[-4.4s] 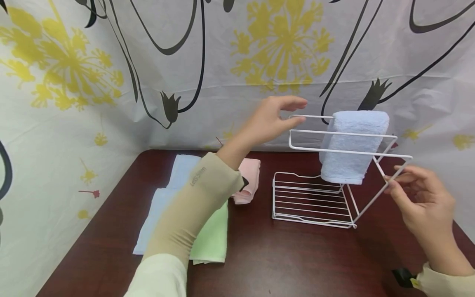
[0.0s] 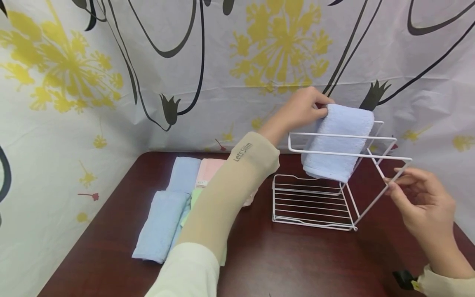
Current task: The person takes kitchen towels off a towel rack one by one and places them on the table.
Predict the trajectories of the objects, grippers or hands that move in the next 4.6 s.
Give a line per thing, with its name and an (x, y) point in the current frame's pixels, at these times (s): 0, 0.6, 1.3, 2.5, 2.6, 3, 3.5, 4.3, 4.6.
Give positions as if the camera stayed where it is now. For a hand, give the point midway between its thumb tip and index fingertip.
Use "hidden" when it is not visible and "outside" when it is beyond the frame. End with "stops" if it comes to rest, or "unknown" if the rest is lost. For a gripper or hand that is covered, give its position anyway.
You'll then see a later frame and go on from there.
light blue towel: (338, 143) (327, 135) (316, 117) (278, 90) (272, 91) (251, 116) (242, 142) (246, 194) (249, 212)
left hand: (336, 108) (319, 100) (301, 86) (243, 76) (239, 76) (228, 92) (222, 115) (228, 161) (233, 175)

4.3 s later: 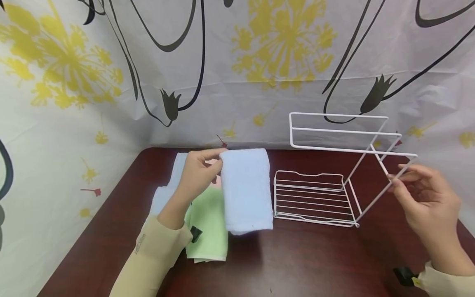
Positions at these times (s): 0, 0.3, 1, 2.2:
light blue towel: (247, 191) (250, 209) (246, 217) hidden
left hand: (229, 157) (235, 172) (234, 184) unknown

